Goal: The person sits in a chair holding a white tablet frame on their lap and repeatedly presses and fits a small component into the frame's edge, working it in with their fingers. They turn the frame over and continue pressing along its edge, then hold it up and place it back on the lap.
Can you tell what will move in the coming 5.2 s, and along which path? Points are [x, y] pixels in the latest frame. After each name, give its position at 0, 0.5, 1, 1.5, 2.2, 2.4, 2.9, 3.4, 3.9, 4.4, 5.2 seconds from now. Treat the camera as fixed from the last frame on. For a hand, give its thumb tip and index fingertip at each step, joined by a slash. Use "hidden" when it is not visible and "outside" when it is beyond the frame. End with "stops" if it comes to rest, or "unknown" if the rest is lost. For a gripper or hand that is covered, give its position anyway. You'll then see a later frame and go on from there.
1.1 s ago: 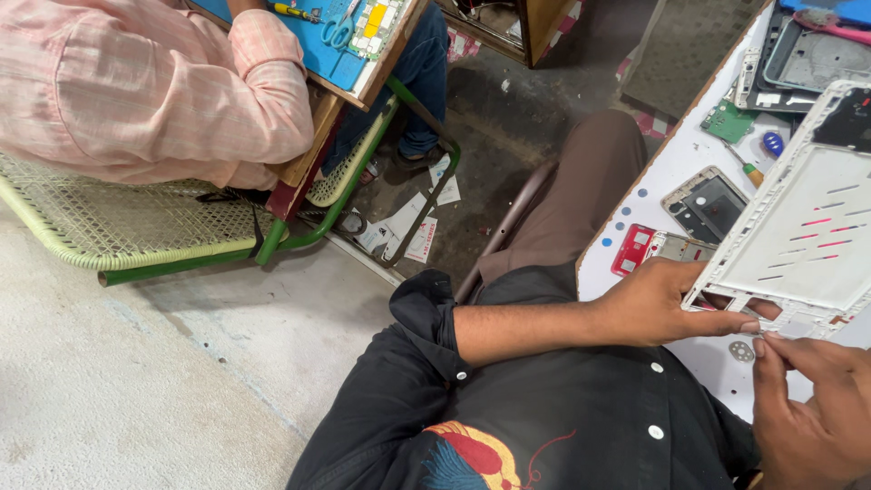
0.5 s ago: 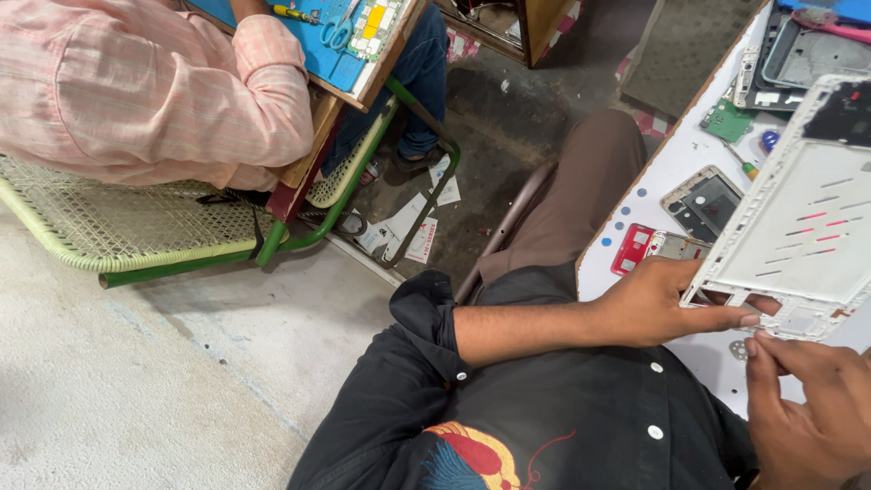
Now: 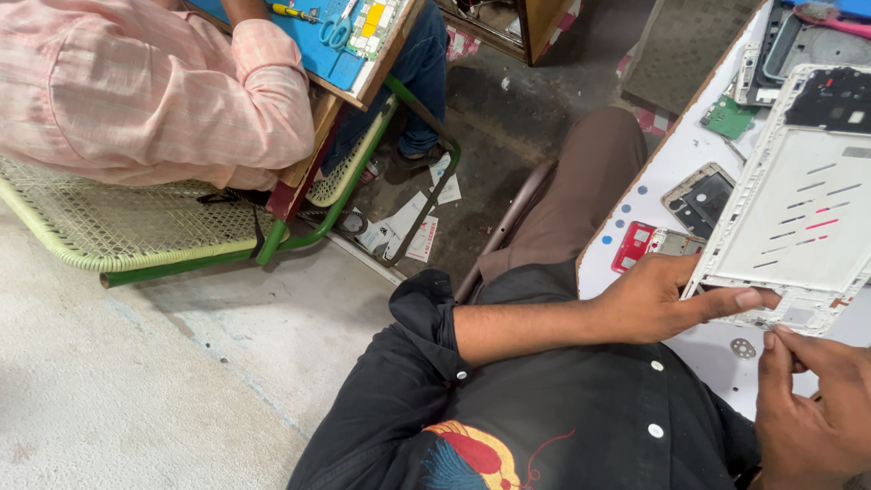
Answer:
white tablet frame: [804, 201] [812, 210] [813, 201] [820, 205] [722, 207] [716, 215] [720, 234] [733, 252] [760, 280] [755, 289] [698, 343]
small thin metal piece: hidden hidden hidden hidden hidden hidden [737, 368] [760, 371] hidden hidden hidden
left hand: [744, 301]/[760, 294] [727, 283]/[744, 292] [739, 309]/[752, 316] [748, 317]/[756, 323] [709, 326]/[733, 314] [703, 335]/[726, 318] [693, 343]/[713, 327] [686, 349]/[706, 338] [660, 344]/[693, 338] [626, 342]/[667, 341] [523, 416]/[608, 390]
right hand: [774, 354]/[781, 344] [770, 358]/[779, 355] [798, 374]/[806, 361] [800, 380]/[805, 371] [795, 374]/[816, 372] [774, 376]/[798, 372] [745, 383]/[769, 382] [762, 378]/[789, 380] [862, 413]/[860, 407] outside outside/[840, 481]

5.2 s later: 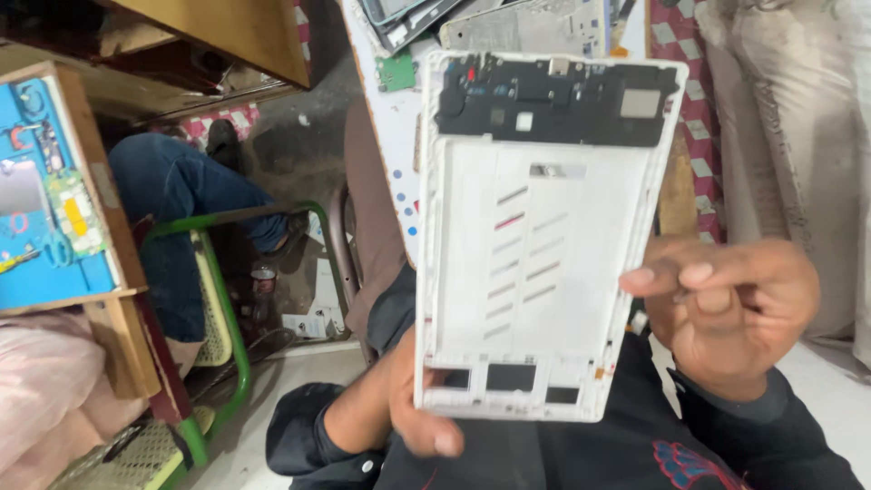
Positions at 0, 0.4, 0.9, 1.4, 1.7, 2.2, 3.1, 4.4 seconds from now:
white tablet frame: [538, 234] [526, 174] [565, 160] [580, 202] [598, 210] [584, 202] [577, 204] [572, 177]
left hand: [449, 425]/[509, 331] [490, 336]/[506, 267] [448, 252]/[478, 200] [495, 280]/[510, 227] [526, 299]/[532, 258] [542, 303]/[544, 272] [536, 303]/[537, 272] [512, 269]/[543, 244]
right hand: [713, 290]/[693, 271] [644, 243]/[636, 233] [623, 213]/[630, 199] [602, 242]/[622, 235] [606, 255]/[626, 252] [601, 254]/[619, 251] [602, 262]/[614, 258] [638, 211]/[651, 213]

